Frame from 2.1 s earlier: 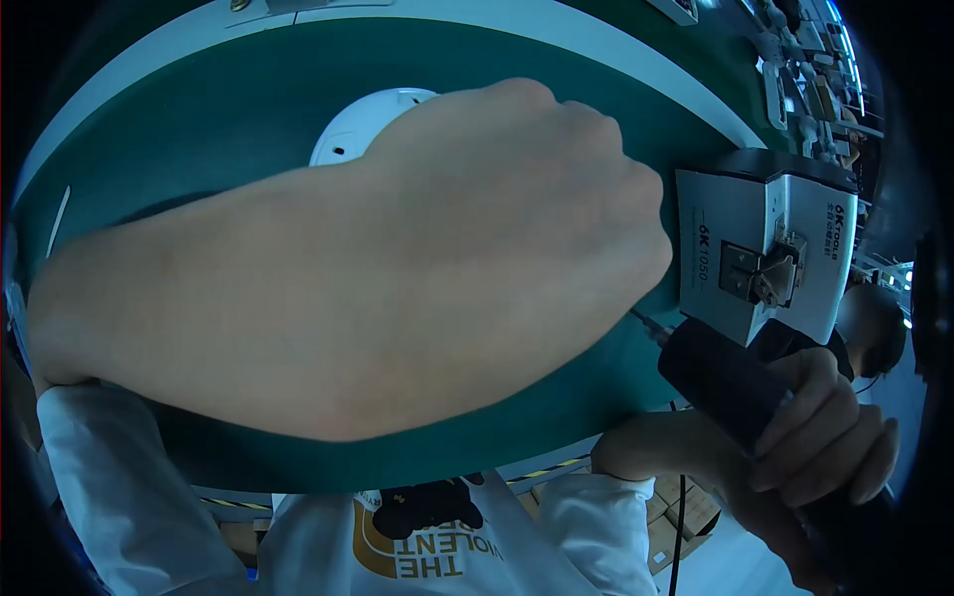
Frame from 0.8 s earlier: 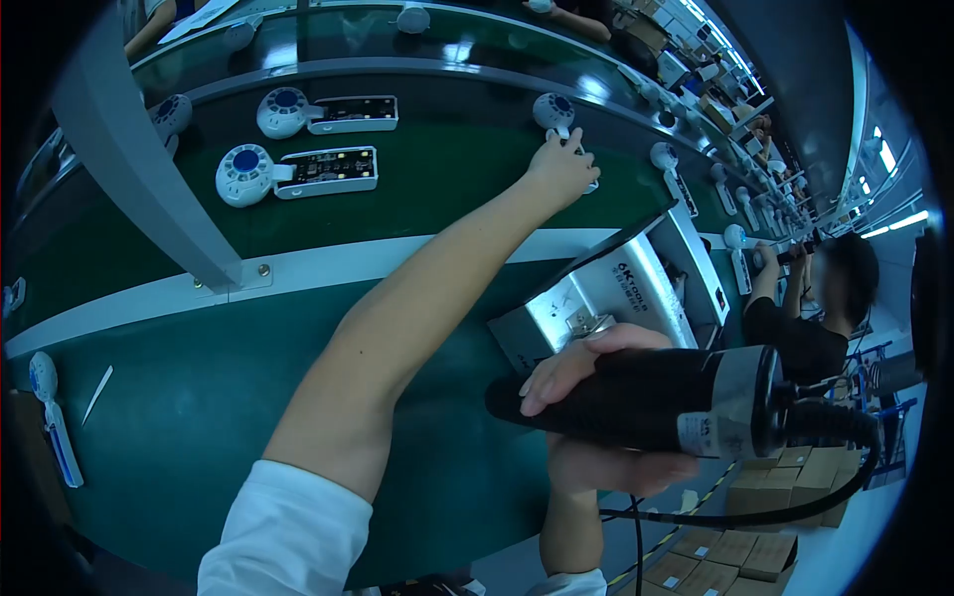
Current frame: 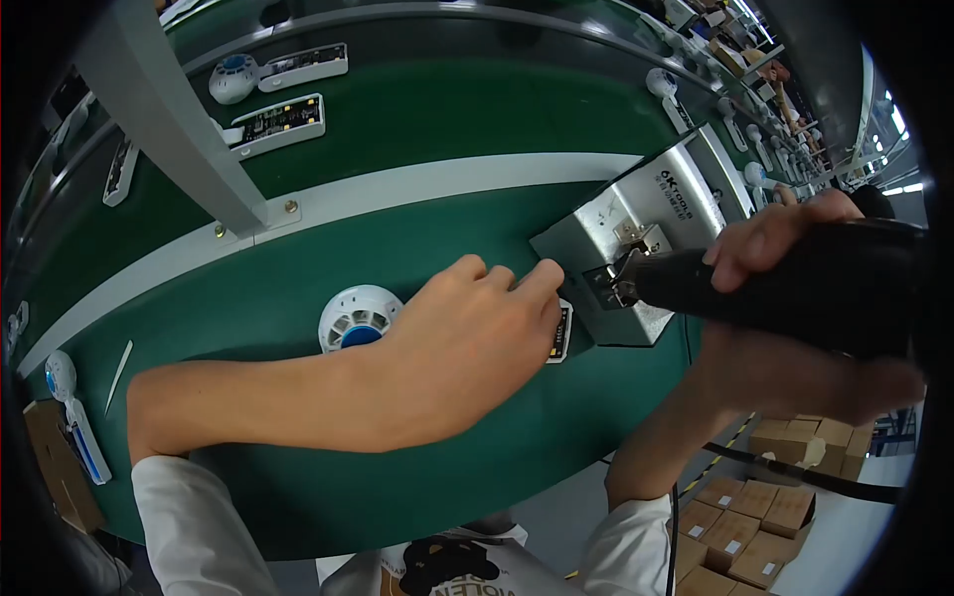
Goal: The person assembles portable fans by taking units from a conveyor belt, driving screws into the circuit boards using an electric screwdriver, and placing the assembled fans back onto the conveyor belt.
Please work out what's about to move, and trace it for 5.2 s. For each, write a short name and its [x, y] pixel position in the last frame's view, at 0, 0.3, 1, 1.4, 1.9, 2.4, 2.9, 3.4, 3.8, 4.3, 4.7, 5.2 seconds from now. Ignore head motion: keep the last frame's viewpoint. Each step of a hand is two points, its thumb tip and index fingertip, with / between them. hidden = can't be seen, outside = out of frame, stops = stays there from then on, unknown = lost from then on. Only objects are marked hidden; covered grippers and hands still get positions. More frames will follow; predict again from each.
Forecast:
black electric screwdriver: [783, 286] [678, 313] [589, 297] [595, 296] [677, 291] [699, 320] [627, 324] [750, 272] [663, 298] [676, 281] [730, 276] [677, 340]
white portable fan with exposed circuit board: [444, 328] [459, 317] [482, 334] [486, 332] [488, 331] [500, 319] [503, 322] [457, 325] [469, 321] stops
left hand: [483, 358]/[522, 311] [426, 355]/[442, 308] [431, 362]/[445, 329] [436, 354]/[447, 321] [435, 351]/[445, 319] [454, 339]/[461, 302] [470, 333]/[463, 310] [414, 339]/[427, 308] [411, 339]/[427, 306] [412, 334]/[431, 299] [407, 334]/[426, 300] [409, 333]/[429, 289]

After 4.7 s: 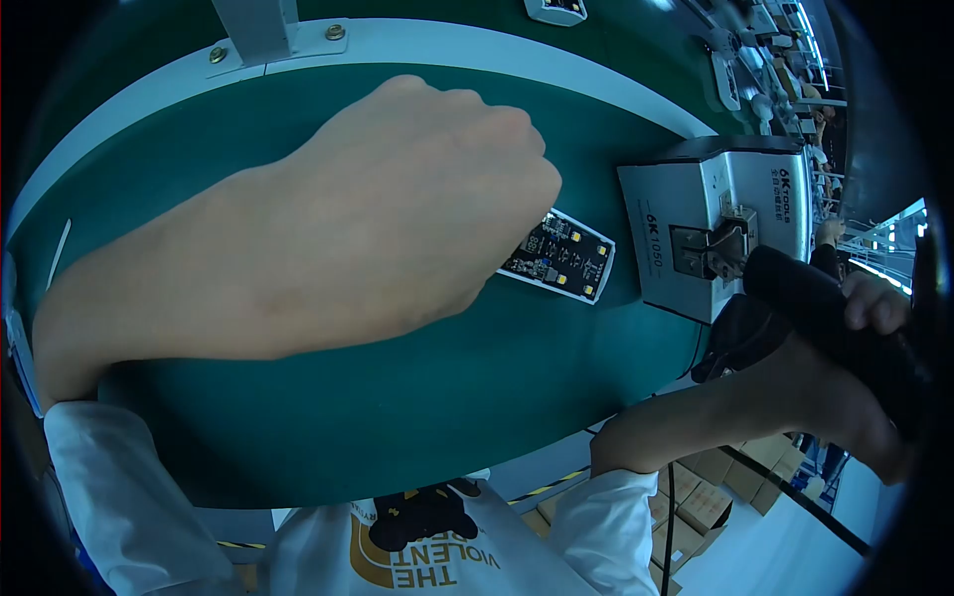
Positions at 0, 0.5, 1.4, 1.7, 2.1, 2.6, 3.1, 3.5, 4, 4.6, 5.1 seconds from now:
black electric screwdriver: [835, 325] [766, 366] [766, 375] [764, 377] [749, 370] [742, 362] [735, 390] [796, 413] [815, 358] [823, 379] [854, 403]
white portable fan with exposed circuit board: [522, 243] [530, 244] [545, 258] [546, 262] [560, 265] [584, 270] [575, 281] [491, 282] hidden hidden hidden
white portable fan with exposed circuit board: [724, 73] [724, 73] [724, 73] [724, 73] [724, 73] [724, 73] [724, 73] [724, 73] [724, 73] outside outside
left hand: [428, 247]/[467, 202] [431, 245]/[476, 188] [459, 247]/[449, 226] [458, 241]/[445, 223] [481, 256]/[471, 221] [514, 265]/[502, 232] [507, 248]/[496, 250] [482, 311]/[482, 297] outside outside [579, 40]/outside

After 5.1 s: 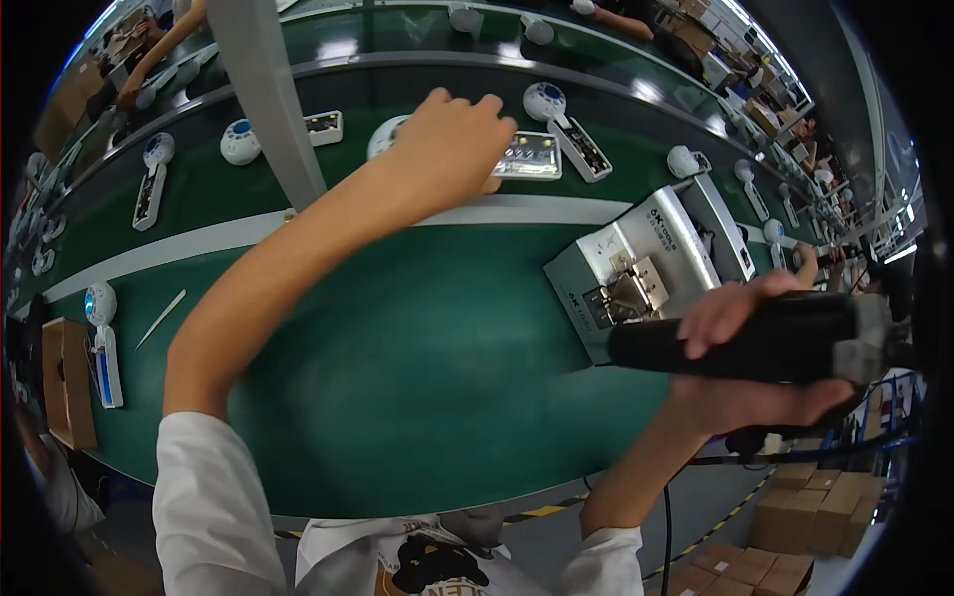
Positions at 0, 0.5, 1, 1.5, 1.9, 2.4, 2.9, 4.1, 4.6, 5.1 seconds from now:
black electric screwdriver: [753, 340] [633, 289] [558, 287] [527, 277] [791, 292] [561, 327] [568, 334] [607, 332] [710, 300] [600, 298]
white portable fan with exposed circuit board: [465, 152] [462, 324] [491, 337] [488, 332] [482, 334] [487, 328] [467, 328] [435, 323] [421, 306] [411, 307]
left hand: [482, 183]/[492, 140] [449, 339]/[447, 310] [443, 347]/[449, 319] [448, 330]/[450, 320] [452, 342]/[449, 321] [458, 340]/[458, 315] [454, 329]/[447, 319] [445, 330]/[436, 314] [442, 346]/[452, 318] [439, 342]/[451, 316]
right hand: [849, 408]/[774, 268] [844, 386]/[670, 143] [690, 254]/[573, 186] [575, 222]/[548, 230] [871, 308]/[844, 291] [653, 355]/[575, 282] [684, 348]/[579, 244] [732, 493]/[656, 287] [822, 452]/[787, 268] [741, 389]/[640, 221]

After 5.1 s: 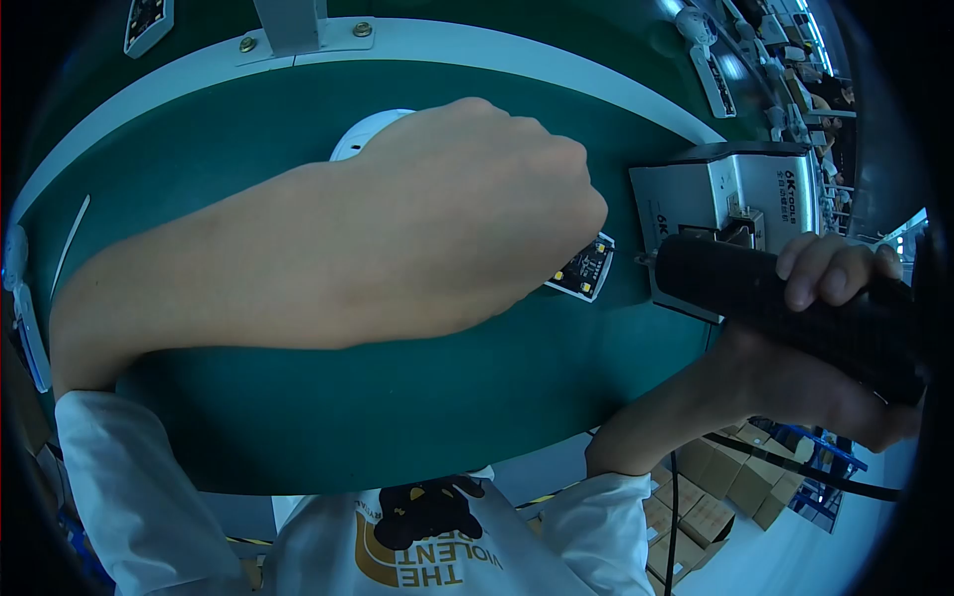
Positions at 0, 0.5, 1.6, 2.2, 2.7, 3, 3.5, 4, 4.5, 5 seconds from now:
black electric screwdriver: [783, 301] [816, 329] [765, 384] [794, 285] [803, 305] [863, 371] [821, 308] [793, 278] [795, 272] [785, 273]
white portable fan with exposed circuit board: [477, 212] [472, 210] [471, 215] outside outside stops
white portable fan with exposed circuit board: [707, 67] [707, 67] [707, 67] [707, 67] outside [656, 94] [582, 234] [576, 258] [574, 261] [584, 258]
left hand: [485, 258]/[512, 220] [484, 255]/[510, 218] [482, 263]/[510, 220] outside outside/[604, 3] [637, 158]/[660, 143] [522, 241]/[525, 216] [525, 235]/[521, 223] [525, 234]/[519, 226] [532, 250]/[534, 218]

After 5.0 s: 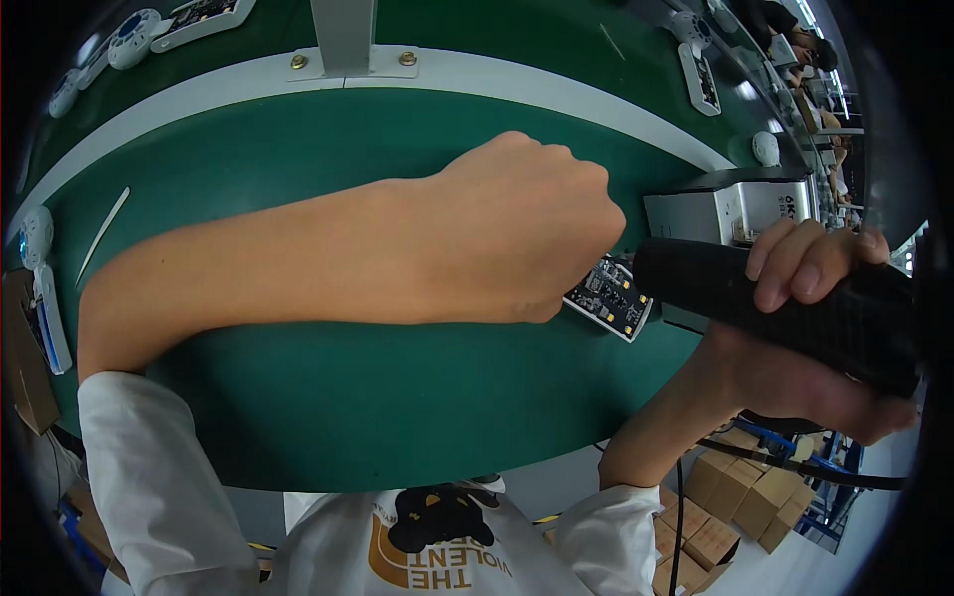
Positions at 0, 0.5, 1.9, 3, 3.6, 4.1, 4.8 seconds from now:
black electric screwdriver: [775, 301] [763, 300] [849, 335] [845, 348] [830, 336] [787, 297] [775, 285]
white portable fan with exposed circuit board: [581, 283] [576, 284] [578, 251] [526, 244] [514, 225] stops
left hand: [532, 273]/[536, 242] [531, 259]/[531, 253] [543, 257]/[540, 232] [469, 253]/[487, 204] [498, 268]/[536, 221] [496, 267]/[531, 222] [488, 261]/[530, 217]
right hand: [881, 473]/[866, 227] [854, 479]/[842, 239] unknown

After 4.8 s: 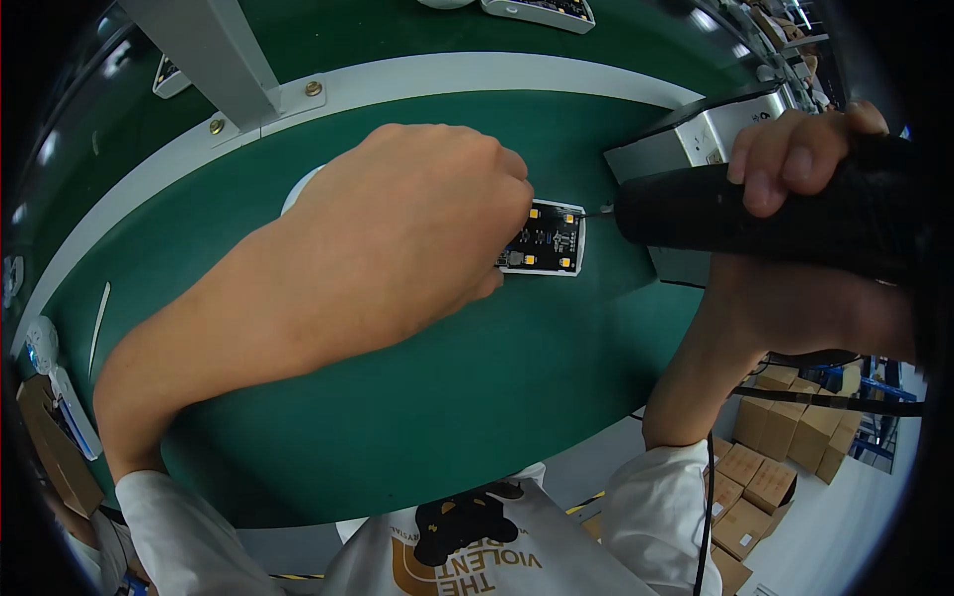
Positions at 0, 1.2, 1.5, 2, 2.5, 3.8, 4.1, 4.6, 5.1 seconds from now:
black electric screwdriver: [768, 212] [813, 278] [868, 323] [879, 364] [847, 265] [775, 253] [789, 252] [817, 246] [768, 215]
white portable fan with exposed circuit board: [444, 228] [444, 231] [449, 228] [461, 216] [449, 221] [451, 222] [465, 110] [372, 17] [372, 17]
left hand: [443, 268]/[475, 210] [443, 274]/[464, 224] [461, 265]/[480, 215] [465, 263]/[485, 213] [450, 263]/[469, 214] [469, 273]/[459, 229] [498, 143]/[515, 84] [666, 32]/outside [679, 276]/[610, 160]

